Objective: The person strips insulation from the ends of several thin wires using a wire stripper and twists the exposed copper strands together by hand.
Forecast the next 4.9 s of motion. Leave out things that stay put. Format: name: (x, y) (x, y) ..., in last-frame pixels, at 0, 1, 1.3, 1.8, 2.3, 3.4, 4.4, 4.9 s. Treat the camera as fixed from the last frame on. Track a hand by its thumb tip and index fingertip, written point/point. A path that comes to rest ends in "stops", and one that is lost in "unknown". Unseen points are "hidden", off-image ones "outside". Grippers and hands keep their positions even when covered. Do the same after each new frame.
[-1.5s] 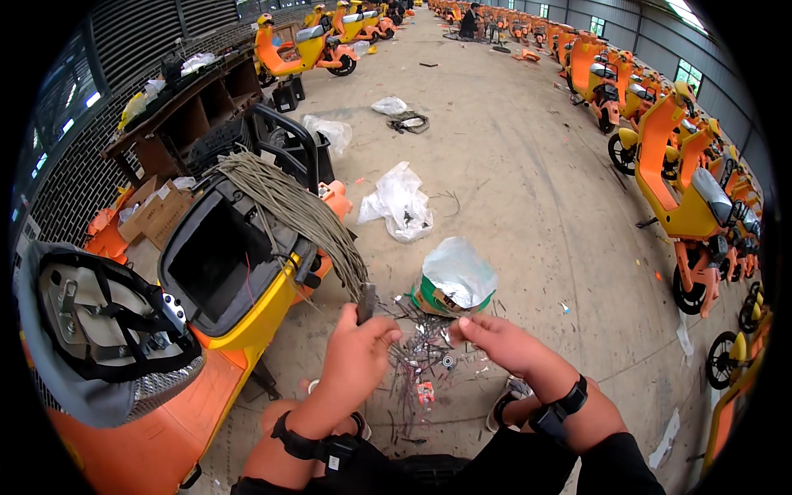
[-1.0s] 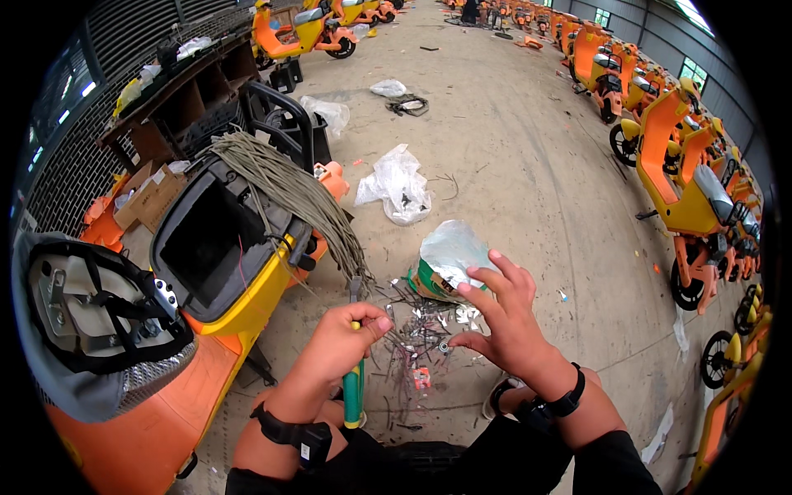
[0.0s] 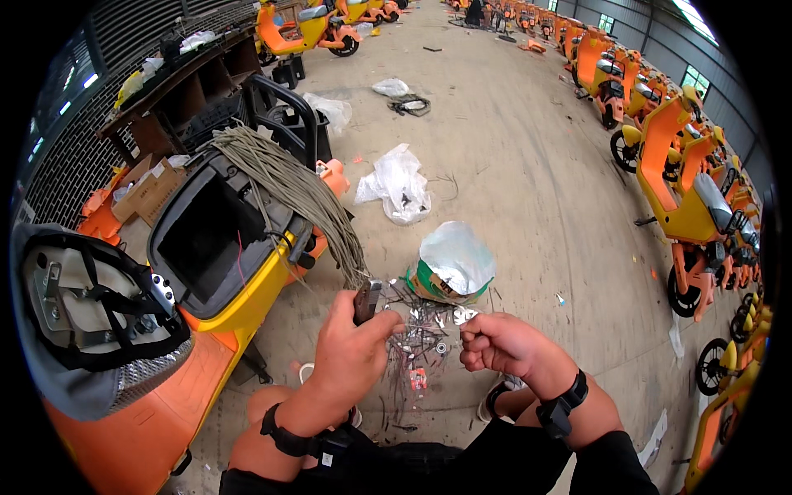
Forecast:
green and yellow wire stripper pliers: (364, 309) (360, 301) (362, 298) (355, 333) (351, 337) (349, 345) (398, 366) (402, 365)
thin red wire: (431, 325) (427, 333) (428, 324) (420, 325) (413, 330) (424, 324) (422, 315) (437, 311)
left hand: (383, 329)/(395, 321) (390, 330)/(392, 327) (391, 325)/(393, 319) (390, 330)/(389, 326) (387, 328)/(385, 326) (385, 327)/(384, 322) (420, 315)/(426, 322) (430, 316)/(436, 327)
right hand: (462, 324)/(474, 340) (462, 332)/(471, 346) (462, 323)/(460, 320) (459, 331)/(454, 317) (464, 341)/(443, 331) (460, 323)/(465, 337) (426, 325)/(421, 306) (447, 301)/(443, 306)

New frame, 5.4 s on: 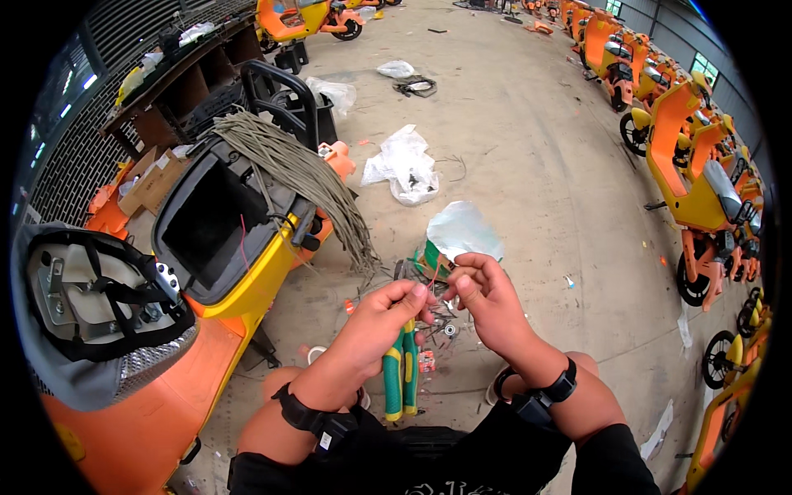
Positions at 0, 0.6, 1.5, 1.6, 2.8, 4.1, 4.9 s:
green and yellow wire stripper pliers: (401, 342) (422, 322) (477, 278) (472, 284) (512, 259) (533, 259) (459, 294)
thin red wire: (436, 282) (427, 272) (445, 275) (449, 275) (413, 254) (291, 230) (398, 242)
left hand: (421, 287)/(431, 300) (424, 270)/(430, 271) (406, 259)/(423, 268) (410, 262)/(426, 270) (339, 255)/(353, 260) (266, 237)/(282, 233) (383, 256)/(395, 259)
right hand: (458, 278)/(454, 265) (404, 366)/(415, 346) (464, 297)/(450, 297) (461, 297)/(446, 299) (503, 241)/(497, 248) (526, 242)/(523, 247) (463, 352)/(458, 346)

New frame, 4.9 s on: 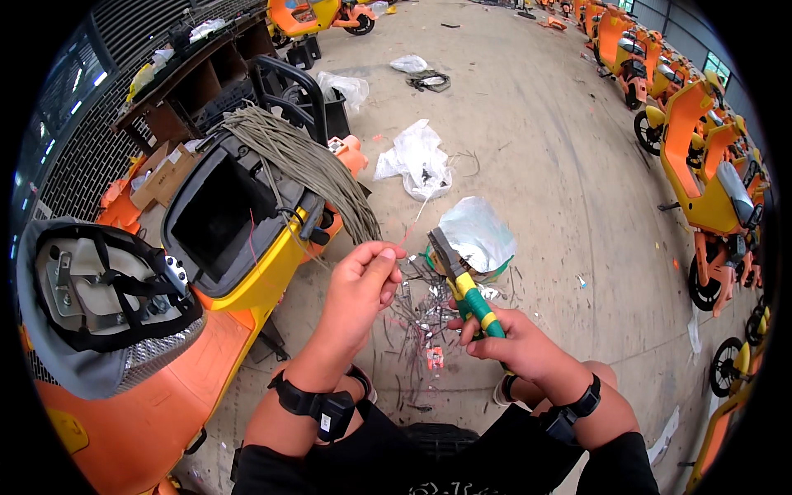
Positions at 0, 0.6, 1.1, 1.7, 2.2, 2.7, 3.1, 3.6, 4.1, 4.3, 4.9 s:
green and yellow wire stripper pliers: (467, 292) (452, 298) (445, 297) (454, 296) (451, 296) (450, 297) (451, 296) (448, 301) (454, 303) (455, 308) (453, 314)
thin red wire: (406, 238) (407, 242) (429, 279) (427, 278) (427, 279) (425, 278) (425, 278) (420, 281) (422, 285) stops
left hand: (390, 252)/(402, 255) (394, 254)/(406, 260) (417, 271)/(426, 280) (413, 271)/(421, 282) (415, 271)/(422, 282) (411, 269)/(418, 280) (412, 272)/(419, 281) (418, 279)/(420, 287) (420, 286)/(425, 294) stops
right hand: (469, 351)/(464, 345) (463, 359)/(456, 354) (459, 360)/(447, 347) (459, 356)/(448, 343) (460, 353)/(448, 339) (457, 353)/(447, 338) (457, 352)/(447, 337) (464, 352)/(455, 329) (466, 352)/(457, 332) (467, 352)/(459, 332) (464, 364)/(456, 346)

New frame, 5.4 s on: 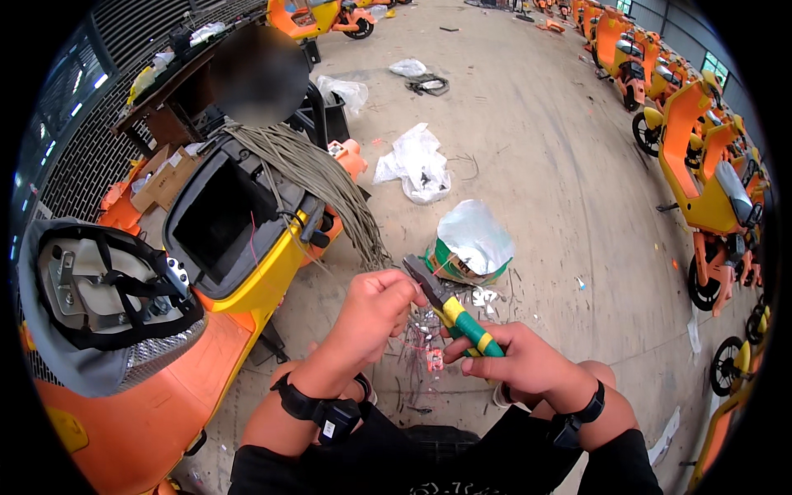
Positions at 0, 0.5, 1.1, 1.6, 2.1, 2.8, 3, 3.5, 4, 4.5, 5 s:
green and yellow wire stripper pliers: (453, 309) (460, 315) (482, 277) (469, 360) (457, 372) (438, 392) stops
thin red wire: (421, 293) (419, 283) (389, 255) (406, 267) (425, 286) (412, 282) (423, 298) (444, 316) (450, 330) (463, 343) (448, 320)
left hand: (411, 290)/(418, 301) (408, 283)/(414, 298) (386, 252)/(397, 258) (402, 261)/(417, 267) (413, 281)/(427, 286) (404, 272)/(414, 278) (420, 282)/(420, 283) (439, 327)/(433, 325) (444, 335)/(438, 335) (457, 348)/(448, 350) (411, 313)/(411, 313)
right hand: (466, 369)/(452, 356) (476, 362)/(449, 353) (482, 286)/(479, 301) (467, 371)/(480, 367) (441, 397)/(447, 398) (417, 359)/(426, 359) (424, 375)/(420, 364) (459, 332)/(455, 308) (461, 337)/(460, 329) (476, 352)/(481, 347) (495, 339)/(500, 337)

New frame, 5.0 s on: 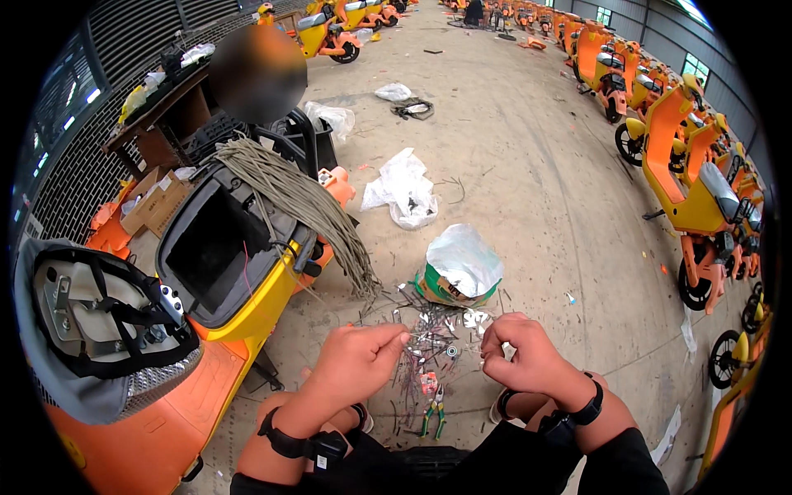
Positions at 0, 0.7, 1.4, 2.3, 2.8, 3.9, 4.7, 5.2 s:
thin red wire: (443, 343) (420, 309) (432, 301) (432, 309) (442, 331) (443, 349) (460, 345) (443, 346)
left hand: (407, 338)/(407, 338) (365, 294)/(370, 295) (381, 294)/(390, 303) (399, 307)/(407, 318) (434, 333)/(437, 343) (436, 353)/(436, 369) (445, 360)/(447, 354) (440, 363)/(438, 359)
right hand: (489, 358)/(494, 356) (481, 324)/(480, 321) (486, 307)/(469, 307) (477, 320)/(480, 286) (455, 337)/(454, 325) (461, 354)/(449, 345) (464, 350)/(480, 355) (453, 371)/(451, 342)

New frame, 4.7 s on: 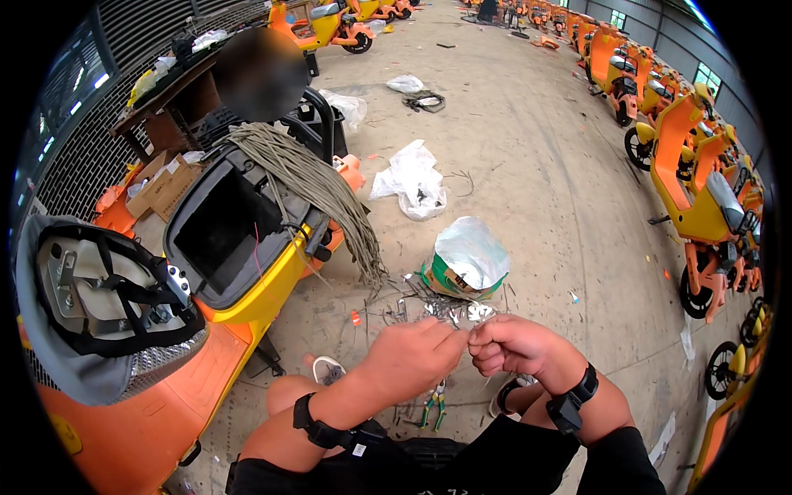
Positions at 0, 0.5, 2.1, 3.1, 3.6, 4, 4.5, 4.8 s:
thin red wire: (469, 334) (452, 335) (452, 345) (460, 345) (442, 326) (429, 316) (446, 333) (452, 340)
left hand: (453, 349)/(456, 342) (448, 352)/(446, 348) (445, 349)/(446, 351) (452, 355)/(443, 349) (440, 333)/(441, 338) (423, 311)/(427, 317) (441, 335)/(442, 341) (448, 342)/(443, 347)
right hand: (473, 339)/(489, 345) (461, 361)/(460, 331) (462, 355)/(461, 341) (462, 347)/(459, 345) (459, 358)/(455, 323) (479, 379)/(481, 351) (469, 339)/(456, 330) (462, 344)/(461, 341)

